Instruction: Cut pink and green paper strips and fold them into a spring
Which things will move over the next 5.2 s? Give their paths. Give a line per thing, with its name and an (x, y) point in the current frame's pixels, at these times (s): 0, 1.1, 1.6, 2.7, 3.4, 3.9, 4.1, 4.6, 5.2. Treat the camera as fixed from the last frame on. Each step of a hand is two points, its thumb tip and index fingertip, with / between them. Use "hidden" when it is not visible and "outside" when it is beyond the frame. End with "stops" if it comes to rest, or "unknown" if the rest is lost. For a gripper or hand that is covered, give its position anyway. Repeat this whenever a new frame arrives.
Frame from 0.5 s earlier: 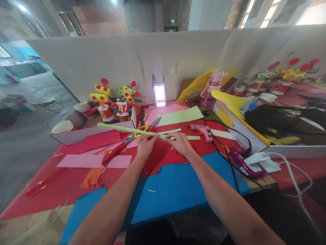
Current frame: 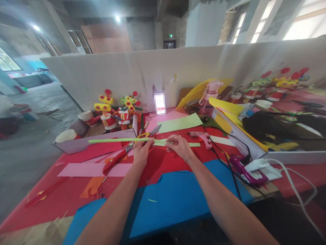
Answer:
long green paper strip: (128, 140) (130, 144) (131, 144) (129, 142) (137, 129) (135, 129) (138, 129) (139, 122) (142, 126)
left hand: (154, 139)/(154, 142) (153, 138)/(153, 140) (153, 138)/(153, 140) (154, 139)/(153, 141) (164, 144)/(162, 147) (161, 144)/(159, 148) (162, 146)/(160, 149) (158, 145)/(155, 149) (160, 147)/(158, 149)
right hand: (164, 144)/(167, 142) (168, 139)/(173, 142) (169, 138)/(174, 141) (168, 144)/(167, 144) (163, 145)/(164, 146) (166, 137)/(164, 146) (161, 145)/(162, 150) (154, 150)/(157, 152) (159, 145)/(156, 151)

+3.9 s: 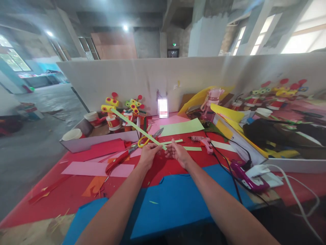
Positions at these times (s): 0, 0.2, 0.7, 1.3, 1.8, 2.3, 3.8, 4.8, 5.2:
long green paper strip: (140, 129) (142, 130) (144, 123) (146, 127) (147, 128) (146, 131) (151, 140) (154, 140) (156, 143)
right hand: (169, 139)/(166, 148) (163, 146)/(164, 152) (156, 151)/(160, 153) (162, 146)/(159, 152) (161, 150)/(160, 156) (161, 149)/(160, 154) (165, 150)/(164, 154) (164, 153)/(167, 155) (161, 153)/(163, 156)

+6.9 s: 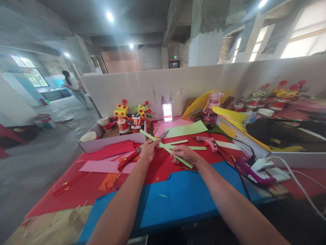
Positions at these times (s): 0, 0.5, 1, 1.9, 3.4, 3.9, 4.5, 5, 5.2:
long green paper strip: (165, 147) (167, 152) (183, 137) (174, 136) (177, 150) (176, 140) (189, 133) stops
left hand: (162, 139)/(159, 142) (149, 136)/(147, 139) (160, 142)/(157, 142) (177, 147)/(174, 152) (172, 160)/(170, 165) (174, 151)/(171, 157) (174, 152)/(171, 157) (169, 146)/(169, 155) (170, 143)/(171, 151)
right hand: (170, 153)/(171, 158) (170, 155)/(172, 161) (190, 135)/(187, 139) (177, 140)/(176, 140) (198, 128)/(199, 131) (173, 142)/(175, 147) (182, 136)/(182, 142) stops

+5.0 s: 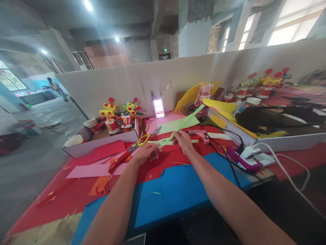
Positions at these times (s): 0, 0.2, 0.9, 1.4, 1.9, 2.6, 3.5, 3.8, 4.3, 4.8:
long green paper strip: (181, 127) (179, 128) (174, 134) (174, 141) (174, 130) (175, 126) (187, 122) (187, 124) (185, 123) (184, 123)
yellow and red handled scissors: (150, 136) (150, 136) (150, 136) (150, 136) (151, 133) (143, 120) (164, 140) stops
left hand: (160, 143)/(161, 152) (160, 140)/(163, 148) (164, 151)/(161, 158) (160, 157)/(158, 163) (153, 137)/(152, 142) (142, 129)/(141, 119) (159, 150)/(164, 139) (158, 150)/(163, 139) (156, 151)/(164, 141) (159, 150)/(164, 141)
right hand: (173, 130)/(175, 136) (172, 131)/(174, 137) (175, 131)/(175, 135) (200, 117)/(197, 123) (170, 133)/(165, 139) (172, 132)/(170, 136) (177, 128)/(176, 130) stops

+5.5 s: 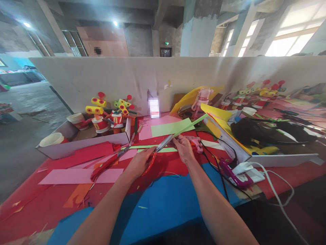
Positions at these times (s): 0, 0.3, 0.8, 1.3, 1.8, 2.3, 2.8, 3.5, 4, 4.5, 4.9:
yellow and red handled scissors: (156, 150) (156, 150) (156, 150) (156, 149) (155, 149) (155, 149) (155, 149) (154, 149) (136, 137) (145, 139) (148, 145)
left hand: (150, 158)/(158, 149) (151, 158)/(158, 150) (151, 158)/(158, 151) (149, 157)/(157, 147) (148, 157)/(156, 146) (149, 157)/(157, 146) (148, 158)/(157, 145) (147, 157)/(155, 145) (136, 143)/(135, 140) (151, 142)/(149, 137) (156, 153)/(151, 143)

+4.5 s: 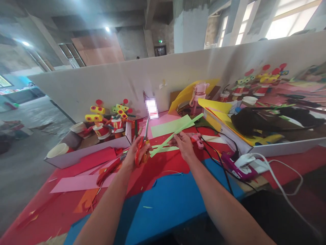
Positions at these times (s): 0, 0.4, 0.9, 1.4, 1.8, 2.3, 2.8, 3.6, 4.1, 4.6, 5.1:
long green paper strip: (176, 134) (177, 133) (178, 129) (194, 121) (191, 120) (191, 120) (190, 120) (190, 120) (188, 120) (185, 123) (185, 122)
yellow and red handled scissors: (144, 142) (148, 147) (151, 144) (157, 148) stops
left hand: (150, 144)/(148, 139) (155, 154)/(150, 145) (156, 152)/(152, 143) (149, 159)/(156, 146) (149, 158)/(155, 148) (149, 158)/(155, 149) (149, 159)/(156, 150) (151, 158)/(157, 152) (148, 158)/(155, 150) (149, 158)/(156, 149) (149, 158)/(156, 152)
right hand: (172, 134)/(174, 136) (172, 134)/(174, 137) (163, 142)/(165, 145) (172, 134)/(173, 136) (171, 135)/(172, 137) (170, 136)/(171, 138) (170, 136)/(171, 138) (170, 135)/(171, 137) (173, 133)/(175, 136) (171, 135)/(172, 137) (171, 135)/(172, 137)

